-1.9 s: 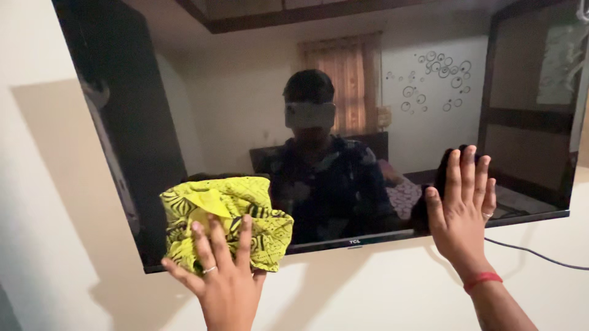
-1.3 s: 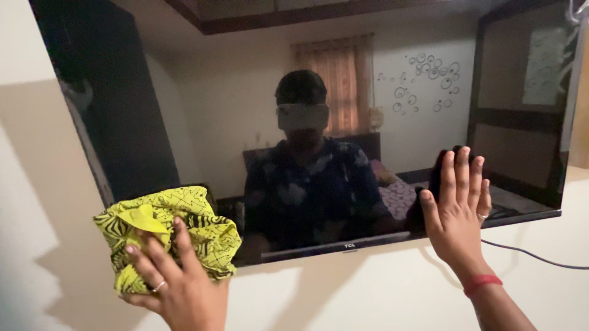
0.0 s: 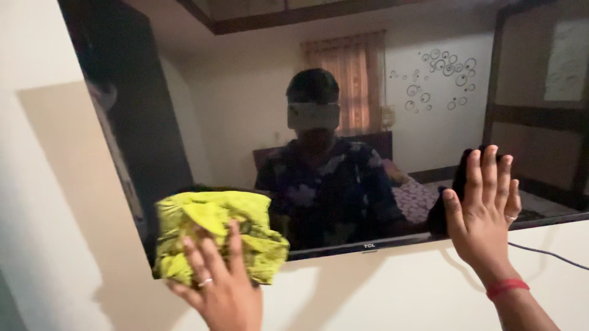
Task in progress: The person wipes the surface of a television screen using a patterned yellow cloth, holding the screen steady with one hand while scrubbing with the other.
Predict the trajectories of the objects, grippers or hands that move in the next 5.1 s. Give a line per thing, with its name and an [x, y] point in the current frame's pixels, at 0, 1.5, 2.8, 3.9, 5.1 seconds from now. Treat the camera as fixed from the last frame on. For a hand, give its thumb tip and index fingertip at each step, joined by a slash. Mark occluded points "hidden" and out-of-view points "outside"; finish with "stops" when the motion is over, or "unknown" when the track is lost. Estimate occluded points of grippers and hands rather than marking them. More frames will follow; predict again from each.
yellow patterned cloth: [221, 237] [96, 183] [276, 312] [464, 87] [270, 64]
left hand: [244, 271]/[229, 223] [107, 179]/[101, 176] [257, 277]/[261, 270] [326, 214]/[288, 164] [318, 207]/[289, 165]
right hand: [448, 192]/[475, 154] [452, 191]/[482, 150] [440, 195]/[474, 149] [454, 150]/[461, 108] [254, 120]/[246, 61]

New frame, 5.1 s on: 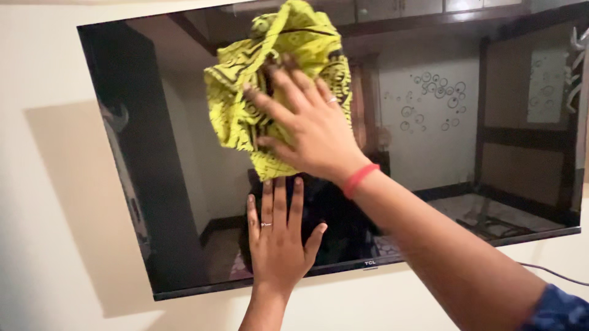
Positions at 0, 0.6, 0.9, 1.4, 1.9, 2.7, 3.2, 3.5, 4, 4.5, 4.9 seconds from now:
yellow patterned cloth: [279, 85] [433, 32] [383, 34] [304, 38] [314, 30] [523, 39] [346, 91] [327, 127] [507, 115] [425, 181] [376, 226]
left hand: [325, 221]/[297, 179] [322, 220]/[295, 176] [322, 219]/[294, 175] [324, 223]/[297, 181] [321, 222]/[292, 177] [318, 220]/[290, 177] [319, 223]/[290, 180] [317, 225]/[287, 182] [317, 225]/[288, 181] stops
right hand: [262, 137]/[256, 82] [412, 22]/outside unknown

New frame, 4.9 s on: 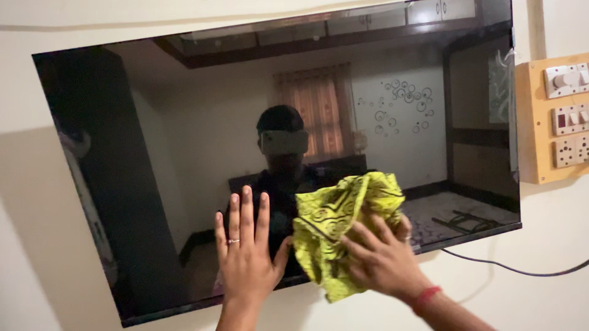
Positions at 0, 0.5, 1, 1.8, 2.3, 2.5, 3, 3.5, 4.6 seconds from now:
yellow patterned cloth: [348, 230] [473, 161] [261, 111] [391, 25] [377, 21] [314, 33] [237, 41] [376, 23] [476, 64]
right hand: [347, 261]/[345, 233] [447, 183]/[468, 156] [245, 146]/[243, 102] [370, 15]/outside outside/[372, 14] outside/[318, 30] [202, 11]/[242, 35] outside [447, 84]/[473, 55]

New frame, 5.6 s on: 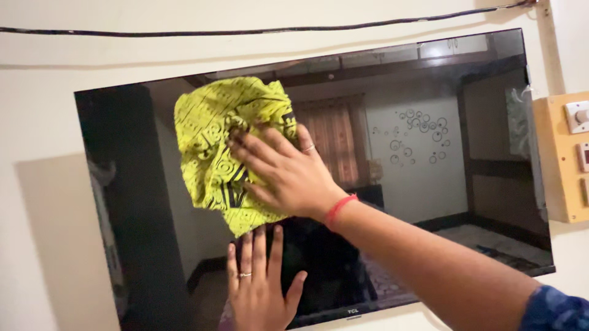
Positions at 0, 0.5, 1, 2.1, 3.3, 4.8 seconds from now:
yellow patterned cloth: [237, 149] [424, 89] [464, 196] [364, 82] [125, 303] [448, 157]
right hand: [247, 185]/[235, 141] [409, 118]/[422, 81] [435, 218]/[466, 193] [349, 102]/[363, 61] [162, 328]/[140, 316] [430, 193]/[447, 161]

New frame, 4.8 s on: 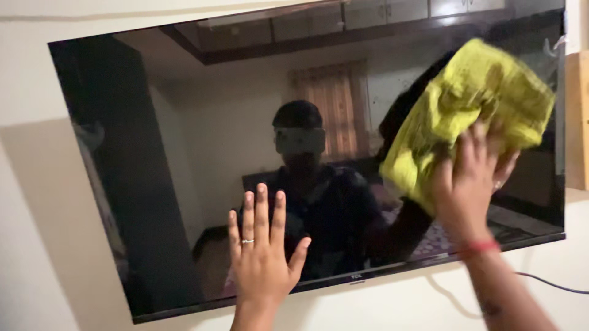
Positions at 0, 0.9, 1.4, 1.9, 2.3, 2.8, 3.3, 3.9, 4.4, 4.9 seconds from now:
yellow patterned cloth: [467, 120] [419, 189] [452, 189] [318, 165] [321, 164] [290, 162] [189, 175] [354, 101] [289, 48] [157, 102]
left hand: [307, 236]/[278, 192] [307, 245]/[278, 200] [305, 243]/[273, 201] [343, 212]/[324, 173] [381, 207]/[365, 159] [360, 205]/[339, 150] [270, 189]/[221, 151] [392, 158]/[396, 118] [344, 70]/[331, 19] [227, 117]/[191, 79]
right hand: [446, 158]/[465, 125] [398, 230]/[415, 186] [415, 229]/[440, 191] [334, 209]/[309, 166] [383, 182]/[388, 145] [394, 193]/[411, 157] [387, 192]/[406, 156] [394, 194]/[405, 158] stops

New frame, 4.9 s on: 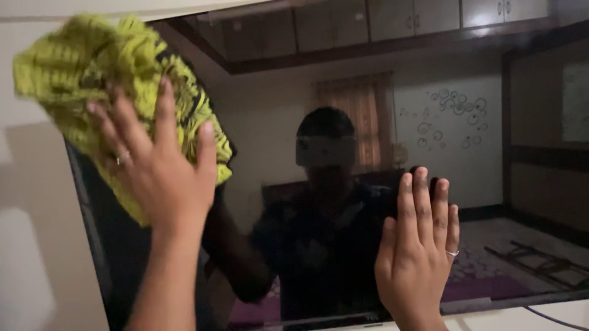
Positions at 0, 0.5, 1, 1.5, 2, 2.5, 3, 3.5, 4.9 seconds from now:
yellow patterned cloth: [124, 106] [151, 256] [224, 219] [291, 165] [373, 90] [490, 126] [284, 136] [421, 73] [535, 207]
left hand: [206, 124]/[166, 81] [226, 252]/[175, 229] [287, 250]/[250, 195] [340, 236]/[281, 170] [304, 235]/[250, 190] [302, 233]/[251, 190] [292, 230]/[248, 195] [294, 228]/[249, 189] [285, 232]/[250, 194]
right hand: [394, 219]/[410, 178] [389, 218]/[403, 177] [321, 256]/[329, 193] [288, 227]/[299, 170] [343, 138]/[399, 81] [441, 172]/[514, 142] [267, 177]/[262, 130] [397, 56]/[408, 35] [498, 237]/[533, 202]

